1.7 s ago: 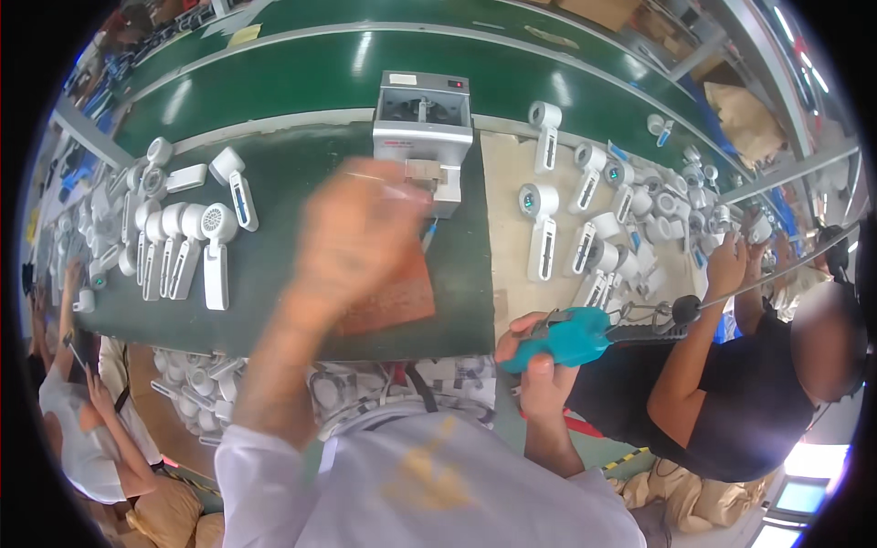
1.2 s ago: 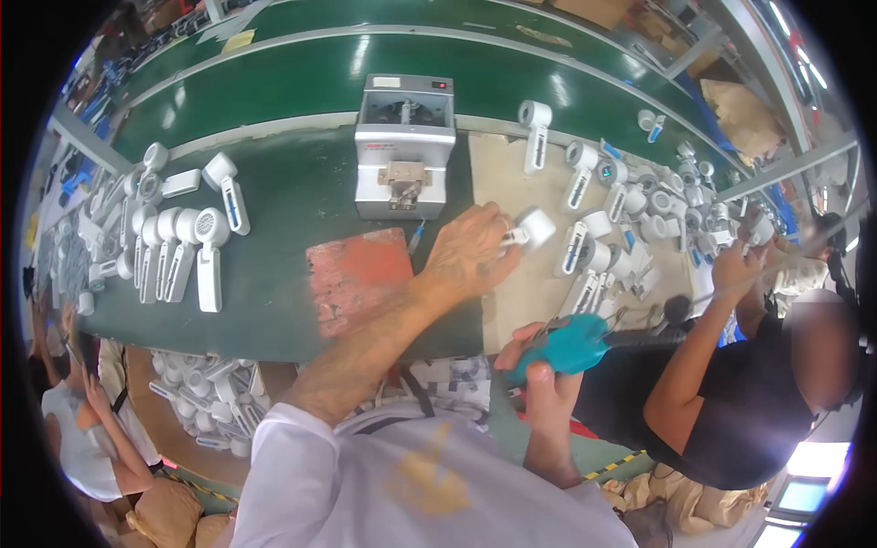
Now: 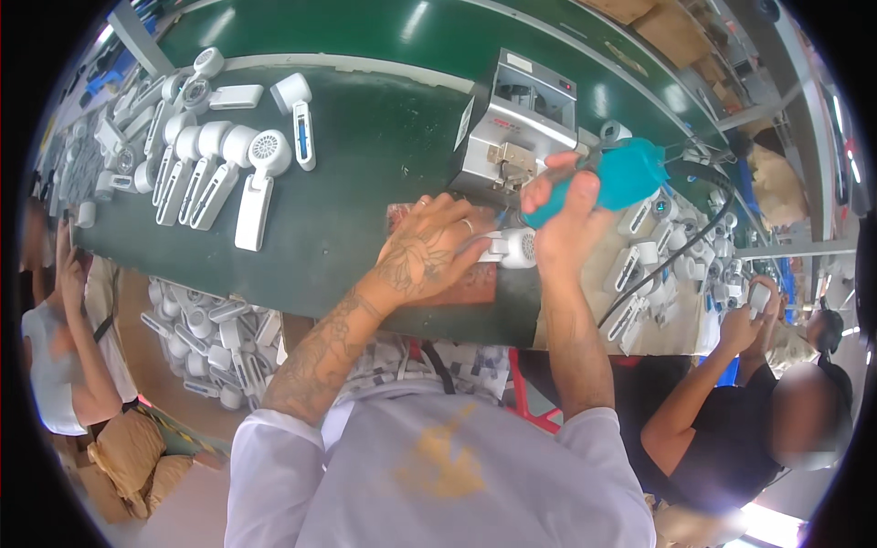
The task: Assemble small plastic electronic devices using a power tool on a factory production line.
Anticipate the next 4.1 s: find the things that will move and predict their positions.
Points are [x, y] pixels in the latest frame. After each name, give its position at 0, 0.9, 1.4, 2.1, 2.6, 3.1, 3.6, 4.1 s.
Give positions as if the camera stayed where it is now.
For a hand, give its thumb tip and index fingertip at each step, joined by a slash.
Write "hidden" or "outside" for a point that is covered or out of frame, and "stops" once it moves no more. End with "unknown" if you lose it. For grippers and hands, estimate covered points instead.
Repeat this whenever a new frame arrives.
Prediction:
teal electric screwdriver: [603, 181] [584, 189] [591, 134] [592, 224] [611, 246] [615, 337] [626, 369] [642, 308]
white handheld fan: [496, 248] [493, 252] [496, 251] [498, 250] [492, 267] [177, 167] hidden hidden
white handheld fan: hidden hidden hidden hidden hidden [620, 232] [600, 214] [511, 258]
left hand: [479, 245]/[488, 228] [479, 247]/[483, 230] [480, 247]/[487, 230] [480, 247]/[487, 227] [475, 283]/[485, 259] [229, 121]/[208, 102] [601, 240]/[582, 220] [494, 270]/[498, 246]
right hand: [581, 165]/[551, 161] [567, 182]/[536, 181] [567, 122]/[542, 129] [575, 223]/[542, 215] [615, 249]/[568, 230] [606, 363]/[566, 314] [610, 385]/[587, 342] [633, 328]/[583, 273]

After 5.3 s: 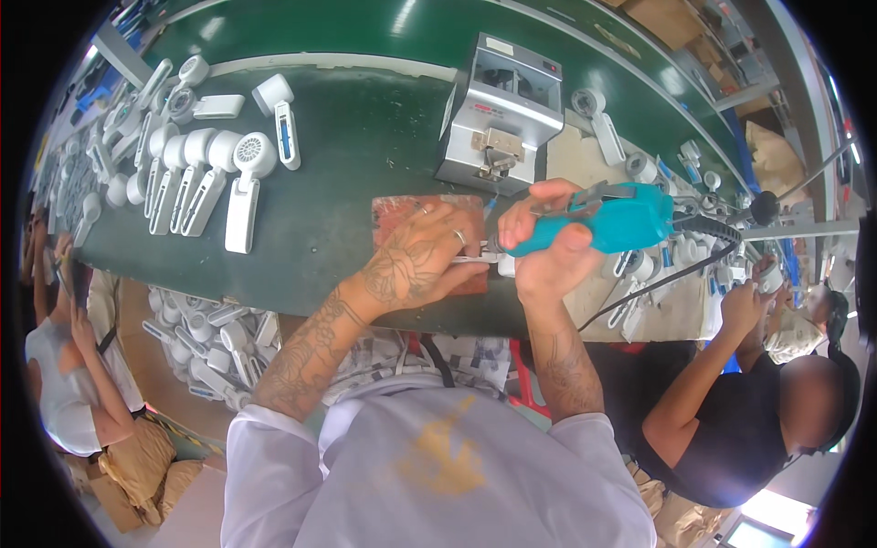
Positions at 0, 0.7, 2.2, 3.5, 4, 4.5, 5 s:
teal electric screwdriver: [603, 222] [624, 177] [567, 165] [579, 205] [625, 253] [619, 310] [594, 303]
white handheld fan: [486, 256] [489, 240] [478, 236] [480, 235] [474, 269] [145, 205] hidden
left hand: [475, 268]/[467, 249] [475, 241]/[474, 223] [470, 228]/[469, 217] [471, 231]/[472, 218] [463, 281]/[463, 262] [164, 236]/[141, 213] [335, 87]/[317, 93]
right hand: [584, 243]/[534, 186] [616, 177]/[558, 132] [541, 161]/[515, 163] [557, 204]/[530, 201] [625, 260]/[575, 229] [618, 311]/[570, 282] [559, 306]/[558, 282]

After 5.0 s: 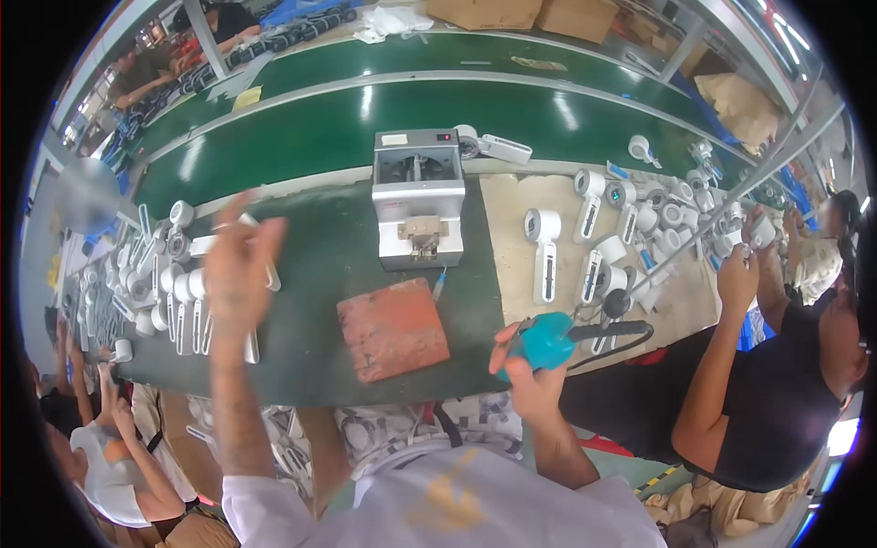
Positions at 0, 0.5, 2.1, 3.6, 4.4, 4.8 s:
teal electric screwdriver: [541, 344] [528, 348] [493, 218] [467, 217] [478, 251] [484, 255]
white handheld fan: [492, 145] [480, 147] [433, 310] [426, 309] stops
left hand: [271, 229]/[263, 235] [505, 133]/[478, 125] [426, 327]/[421, 300] [428, 320]/[421, 292] stops
right hand: [502, 357]/[502, 334] [508, 371]/[513, 342] [464, 222]/[450, 218] [434, 219]/[427, 221] [445, 256]/[439, 252] [448, 268]/[446, 270]

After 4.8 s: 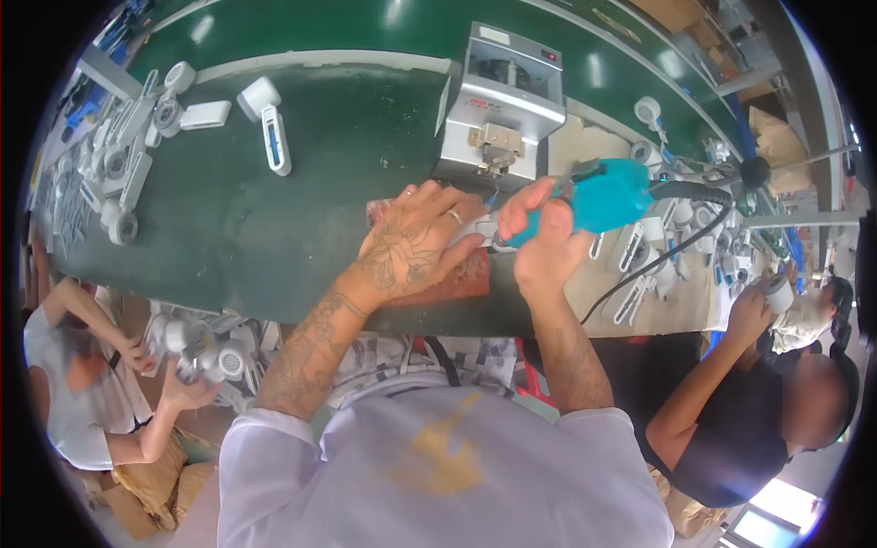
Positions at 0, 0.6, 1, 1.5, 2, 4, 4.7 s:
teal electric screwdriver: [586, 201] [612, 310] [570, 318] [610, 324] [605, 136] [592, 172] [575, 184]
white handheld fan: [478, 230] [239, 214] [159, 207] stops
white handheld fan: [599, 240] [599, 240] [599, 240] [578, 228] [483, 247] [480, 227] [470, 227]
left hand: [471, 244]/[475, 211] [253, 240]/[233, 219] [580, 233]/[564, 204] [563, 242]/[561, 222] [474, 254]/[476, 222] [461, 235]/[468, 207] [465, 241]/[465, 208]
right hand: [552, 203]/[526, 202] [594, 333]/[570, 289] [537, 339]/[534, 307] [590, 336]/[572, 305] [585, 135]/[548, 115] [563, 162]/[528, 151] [549, 187]/[525, 183]

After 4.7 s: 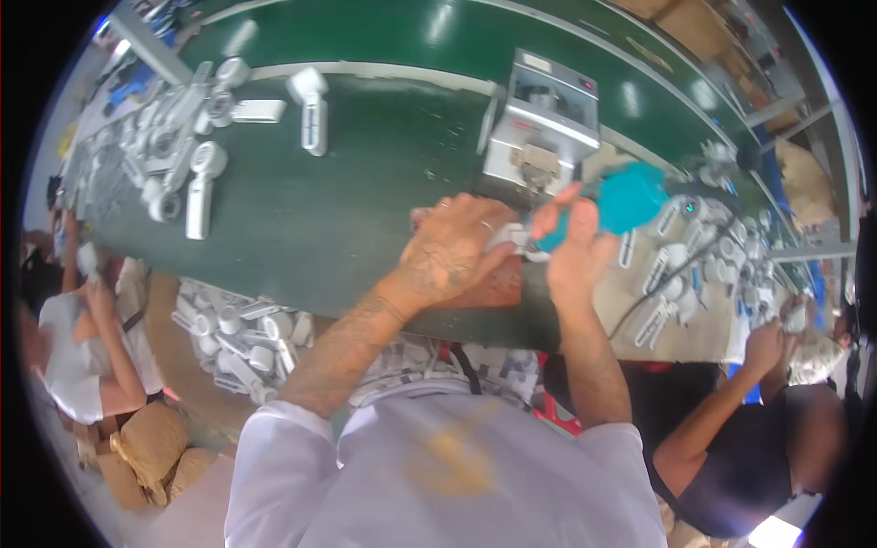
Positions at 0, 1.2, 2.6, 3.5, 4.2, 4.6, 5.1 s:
teal electric screwdriver: [611, 204] [646, 370] [619, 183] [601, 183] [630, 174] [620, 212] [607, 200]
white handheld fan: [510, 238] [278, 104] [278, 104] [278, 104] hidden hidden hidden
white handheld fan: [628, 244] [640, 211] [515, 243] stops
left hand: [504, 251]/[508, 219] [634, 230]/[616, 205] [507, 261]/[510, 222] [507, 263]/[509, 223] [498, 249]/[510, 219] stops
right hand: [588, 205]/[565, 200] [624, 383]/[629, 348] [584, 173]/[565, 166] [569, 177]/[550, 179] [603, 162]/[571, 156] [593, 206]/[562, 192] [578, 198]/[554, 205]

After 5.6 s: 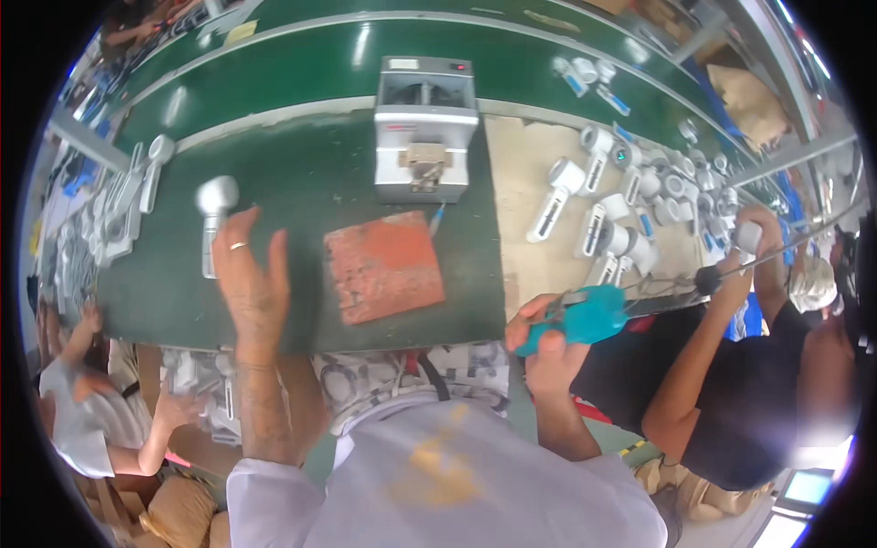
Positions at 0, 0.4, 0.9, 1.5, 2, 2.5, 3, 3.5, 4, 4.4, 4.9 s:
teal electric screwdriver: [578, 319] [575, 333] [587, 246] [476, 105] [499, 150] [478, 150] [473, 105] [505, 177] [483, 192] [559, 290] [526, 317]
white handheld fan: [214, 223] [152, 197] [152, 197] hidden hidden hidden hidden hidden hidden hidden hidden
white handheld fan: [555, 199] [555, 188] [430, 251] [421, 242] [418, 242] [414, 241] [412, 242] [402, 241] [403, 240] [355, 242] [235, 175]
left hand: [287, 235]/[269, 212] [565, 213]/[548, 183] [418, 253]/[422, 237] [426, 259]/[419, 219] [425, 261]/[414, 224] [424, 257]/[416, 221] [416, 253]/[420, 220] [415, 252]/[419, 218] [416, 256]/[418, 228] [332, 271]/[321, 250] [594, 178]/[577, 160]
right hand: [553, 338]/[530, 306] [544, 350]/[538, 317] [574, 257]/[529, 236] [439, 107]/[432, 119] [457, 152]/[445, 154] [438, 157]/[432, 170] [437, 107]/[429, 119] [475, 180]/[453, 178] [439, 204]/[436, 207] [523, 307]/[496, 270] [502, 337]/[507, 307]

